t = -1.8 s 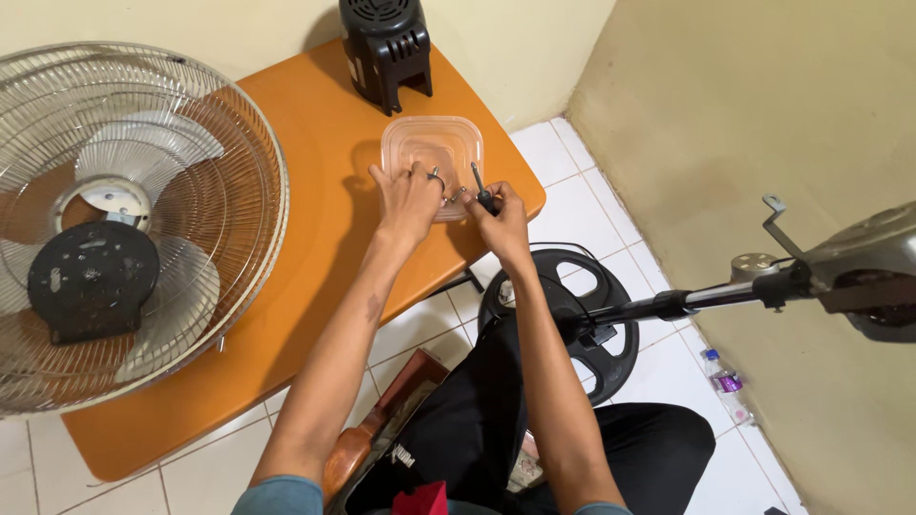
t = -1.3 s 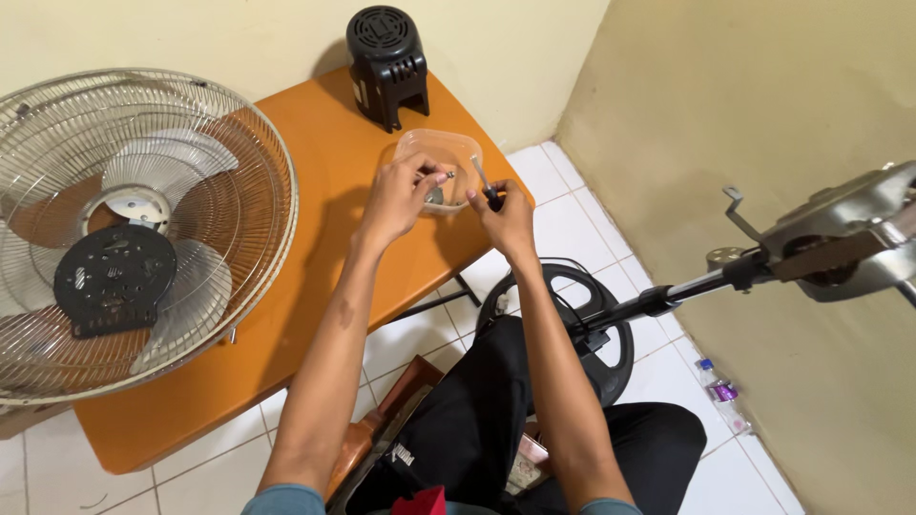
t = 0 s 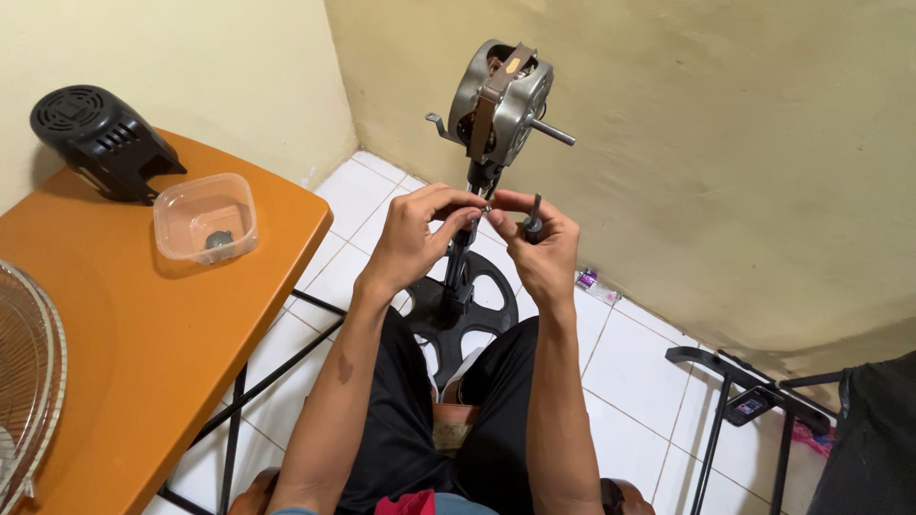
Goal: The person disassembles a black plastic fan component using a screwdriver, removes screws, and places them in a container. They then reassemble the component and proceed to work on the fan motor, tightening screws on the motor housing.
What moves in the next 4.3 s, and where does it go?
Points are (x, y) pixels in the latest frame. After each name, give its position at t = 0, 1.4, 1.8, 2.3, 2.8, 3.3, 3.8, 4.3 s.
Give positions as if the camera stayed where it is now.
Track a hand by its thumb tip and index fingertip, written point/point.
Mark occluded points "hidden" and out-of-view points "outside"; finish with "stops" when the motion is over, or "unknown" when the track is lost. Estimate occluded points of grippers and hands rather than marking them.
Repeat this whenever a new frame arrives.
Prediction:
black-handled screwdriver: (532, 223) (525, 234) (520, 234) (515, 228) (526, 253) (505, 256) (528, 203) (530, 195)
left hand: (472, 213)/(478, 201) (485, 227)/(492, 212) (480, 231)/(489, 224) (487, 232)/(492, 224) (470, 214)/(474, 206) (472, 211)/(478, 207) (453, 162)/(461, 145) (463, 163)/(472, 149)
right hand: (495, 210)/(494, 203) (494, 222)/(500, 215) (491, 235)/(491, 224) (494, 230)/(496, 223) (483, 235)/(490, 229) (487, 236)/(490, 220) (506, 174)/(511, 172) (511, 172)/(512, 173)

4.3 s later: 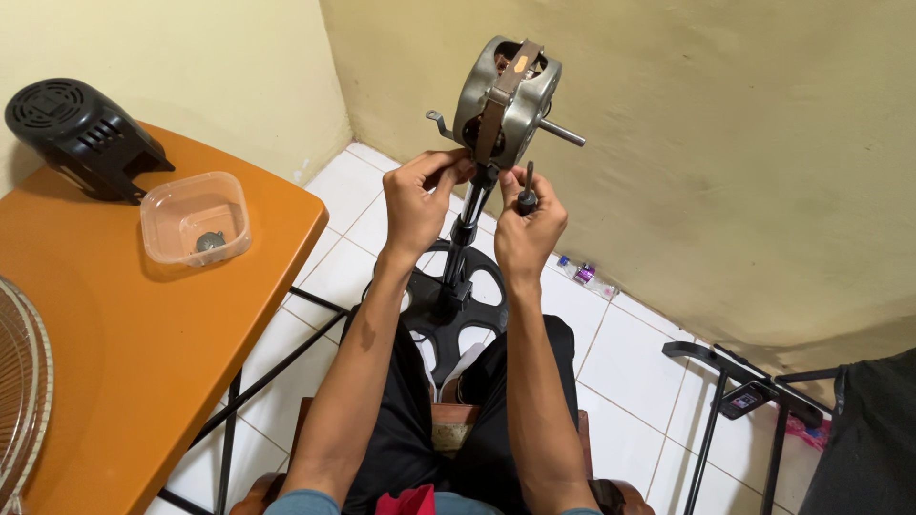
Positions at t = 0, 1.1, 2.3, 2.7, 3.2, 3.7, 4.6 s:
black-handled screwdriver: (527, 196) (502, 199) stops
left hand: (458, 164)/(467, 149) (462, 147)/(468, 143) (460, 143)/(470, 143) (460, 148)/(462, 140) (459, 150)/(454, 135) (460, 150)/(454, 134) (463, 164)/(454, 136)
right hand: (508, 173)/(509, 174) (487, 173)/(494, 162) stops

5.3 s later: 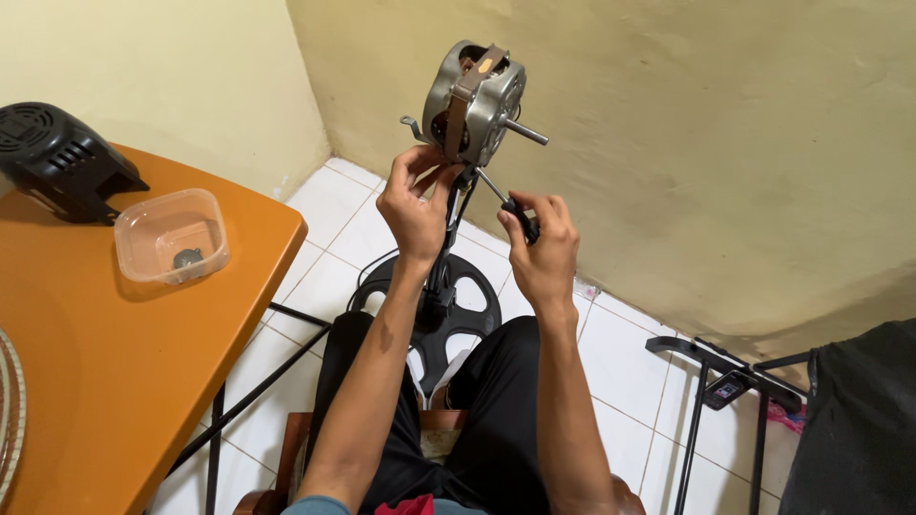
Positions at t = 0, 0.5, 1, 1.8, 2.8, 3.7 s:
black-handled screwdriver: (511, 209) (508, 195) (512, 189) stops
right hand: (503, 212)/(512, 195) (499, 200)/(507, 177) (511, 200)/(519, 183) (530, 179)/(528, 190) (523, 189)/(530, 197) (516, 191)/(523, 201)

